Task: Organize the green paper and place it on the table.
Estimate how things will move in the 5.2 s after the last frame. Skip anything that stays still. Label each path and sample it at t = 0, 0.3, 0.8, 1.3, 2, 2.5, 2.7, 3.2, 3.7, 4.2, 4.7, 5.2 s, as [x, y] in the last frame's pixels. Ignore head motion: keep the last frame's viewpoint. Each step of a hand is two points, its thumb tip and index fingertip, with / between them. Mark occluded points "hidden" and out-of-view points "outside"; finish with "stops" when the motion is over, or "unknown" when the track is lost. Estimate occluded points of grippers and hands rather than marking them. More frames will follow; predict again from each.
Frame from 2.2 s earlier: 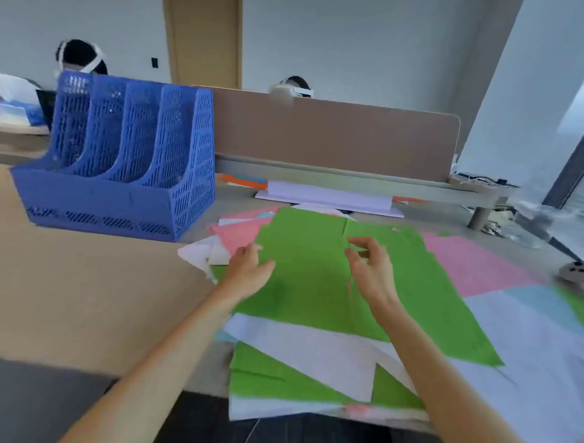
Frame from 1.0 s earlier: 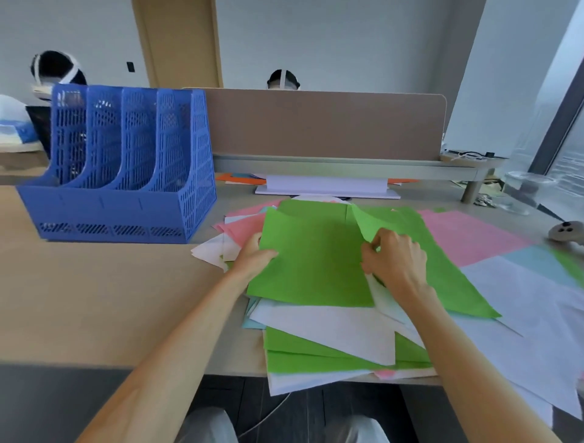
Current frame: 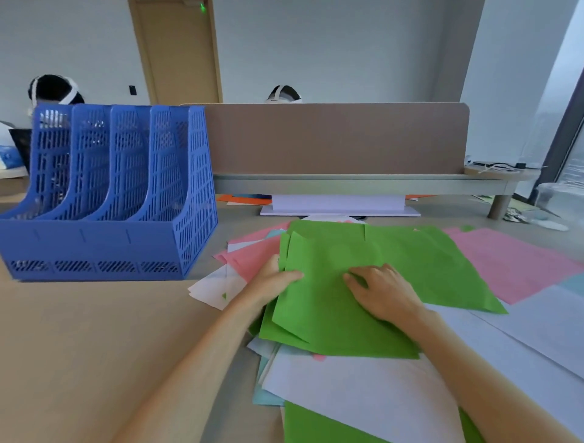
stack of green paper: [330, 290] [318, 274] [313, 276] [319, 281] [318, 281] [310, 286] [309, 285] [298, 207] [302, 205] [303, 210] [302, 211] [197, 235]
left hand: [306, 273]/[293, 258] [280, 268]/[277, 247] [268, 274]/[270, 256] [279, 267]/[280, 255] [267, 262]/[272, 261] [263, 258]/[267, 263] [265, 262]/[263, 261] [254, 216]/[247, 216] [253, 208]/[232, 188] [254, 206]/[224, 174] [239, 220]/[240, 237] [69, 272]/[72, 280]
right hand: [346, 274]/[349, 276] [376, 272]/[393, 257] [404, 269]/[413, 249] [337, 278]/[341, 267] [366, 274]/[376, 250] [365, 262]/[354, 264] [344, 268]/[346, 269] [355, 220]/[352, 211] [346, 209]/[358, 227] [336, 222]/[337, 213] [340, 232]/[341, 230] [228, 237]/[221, 238]

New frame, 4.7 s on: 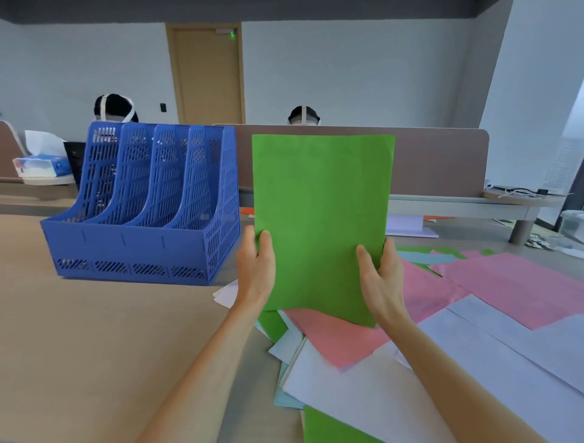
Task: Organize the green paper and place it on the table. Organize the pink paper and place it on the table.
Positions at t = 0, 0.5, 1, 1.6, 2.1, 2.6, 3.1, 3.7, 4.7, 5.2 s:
stack of green paper: [321, 227] [225, 243] [108, 335] [79, 339] [51, 339] stops
stack of pink paper: [345, 335] [345, 335] [345, 335] [345, 335] [345, 335] [335, 301] [342, 295] [344, 295] [350, 306] [352, 291]
left hand: [266, 232]/[267, 247] [119, 270]/[120, 277] outside outside [166, 314]/[183, 301] [292, 289]/[283, 289] [287, 275]/[275, 258] [290, 268]/[278, 258] [298, 275]/[300, 249] [286, 265]/[293, 266]
right hand: [360, 248]/[361, 246] [258, 247]/[252, 247] [102, 332]/[86, 321] [63, 331]/[74, 319] [198, 300]/[191, 296] [351, 303]/[356, 286] [367, 290]/[374, 299] [375, 289]/[385, 293] [378, 297]/[392, 278] [409, 291]/[402, 289]

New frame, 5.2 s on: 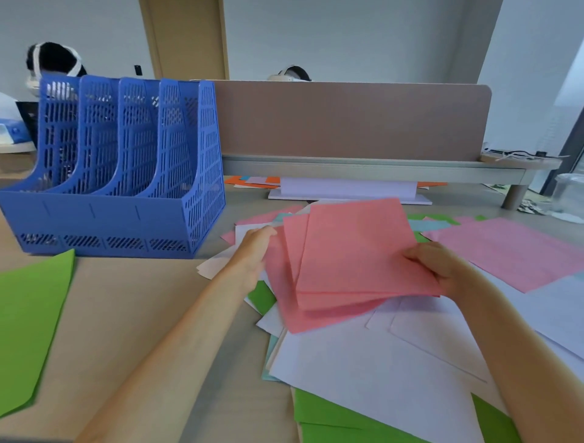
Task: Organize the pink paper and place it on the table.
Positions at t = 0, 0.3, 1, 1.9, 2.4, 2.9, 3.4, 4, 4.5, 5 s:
stack of pink paper: [345, 258] [342, 264] [336, 269] [338, 273] [331, 258] [340, 188] [331, 195] [298, 210] [145, 300] [126, 338]
left hand: [275, 234]/[282, 235] [278, 235]/[278, 232] [295, 259]/[294, 243] [300, 258]/[302, 245] [303, 247]/[301, 223] [289, 201]/[286, 184] [282, 194]/[274, 180] [239, 227]/[243, 221] [51, 309]/[48, 282] [38, 342]/[23, 331]
right hand: [403, 258]/[396, 256] [383, 263]/[375, 250] [425, 258]/[461, 252] [367, 245]/[369, 259] [346, 254]/[352, 228] [386, 199]/[390, 193] [378, 201]/[388, 202] [362, 223]/[360, 223] [212, 279]/[209, 275] [177, 311]/[198, 287]

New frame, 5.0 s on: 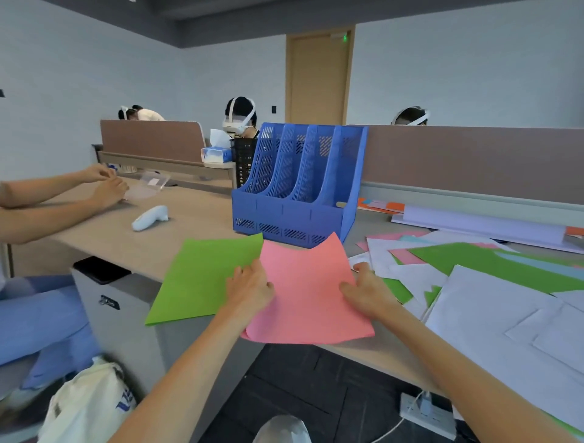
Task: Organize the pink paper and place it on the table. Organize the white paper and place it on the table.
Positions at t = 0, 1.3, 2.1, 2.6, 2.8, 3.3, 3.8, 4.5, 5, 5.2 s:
stack of pink paper: [307, 292] [279, 295] stops
stack of white paper: [493, 329] [493, 329] [568, 354] outside outside outside outside outside outside outside
left hand: [266, 278]/[257, 271] [434, 300]/[437, 297] [469, 312]/[466, 309] [475, 300]/[448, 281] [473, 300]/[445, 281] [479, 310]/[451, 289] [479, 310]/[469, 307] [493, 299]/[482, 312] [519, 314]/[494, 314] [532, 308]/[528, 279]
right hand: [343, 282]/[353, 272] [491, 317]/[506, 305] [566, 320]/[557, 321] outside outside outside outside outside outside outside

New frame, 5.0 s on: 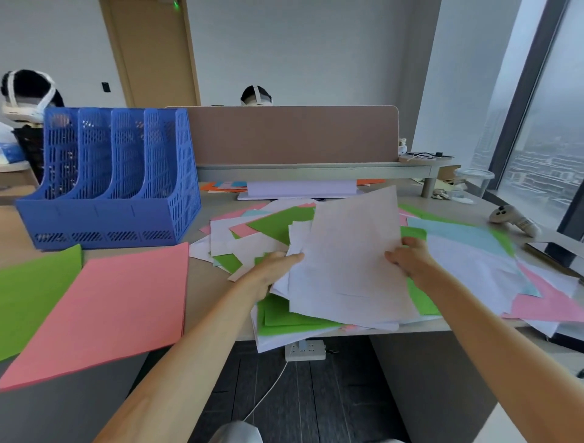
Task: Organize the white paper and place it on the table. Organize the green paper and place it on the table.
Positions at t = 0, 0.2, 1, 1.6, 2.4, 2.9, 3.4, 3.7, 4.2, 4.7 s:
stack of white paper: [347, 260] [340, 254] [324, 205] [287, 211] [162, 298] [157, 302] stops
stack of green paper: [292, 317] [292, 317] [292, 317] [292, 317] [292, 317] [292, 317] [331, 286] [326, 288] [320, 276] [317, 271]
left hand: [306, 255]/[298, 260] [308, 249]/[307, 228] [277, 198]/[268, 175] [243, 241]/[242, 242] [112, 303]/[93, 288] [189, 276]/[184, 261] [267, 273]/[248, 255] [269, 275]/[259, 261] [260, 258]/[252, 247] [260, 273]/[263, 271]
right hand: [388, 260]/[386, 253] [373, 251]/[376, 244] [365, 198]/[378, 194] [324, 226]/[327, 214] [216, 273]/[226, 256] [260, 264]/[258, 257] [308, 284]/[310, 274] [302, 284]/[306, 273] [309, 264]/[328, 236] [345, 252]/[337, 250]

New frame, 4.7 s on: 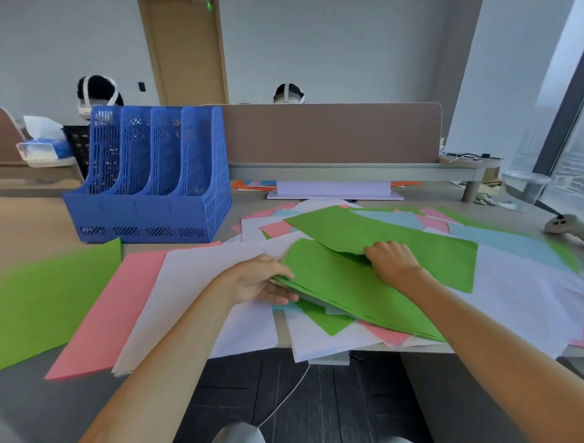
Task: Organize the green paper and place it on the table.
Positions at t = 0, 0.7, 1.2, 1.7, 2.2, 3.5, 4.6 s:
stack of green paper: [356, 279] [369, 283] [366, 280] [349, 236] [357, 177] [350, 208] [179, 246]
left hand: [295, 278]/[297, 275] [298, 256]/[310, 252] [315, 264]/[327, 255] [309, 219]/[295, 207] [313, 186]/[296, 165] [307, 190]/[297, 182] [157, 244]/[160, 239]
right hand: [382, 259]/[372, 256] [345, 279]/[353, 288] [379, 256]/[387, 269] [375, 225]/[389, 221] [379, 217]/[385, 194] [386, 228]/[385, 210] [264, 239]/[254, 237]

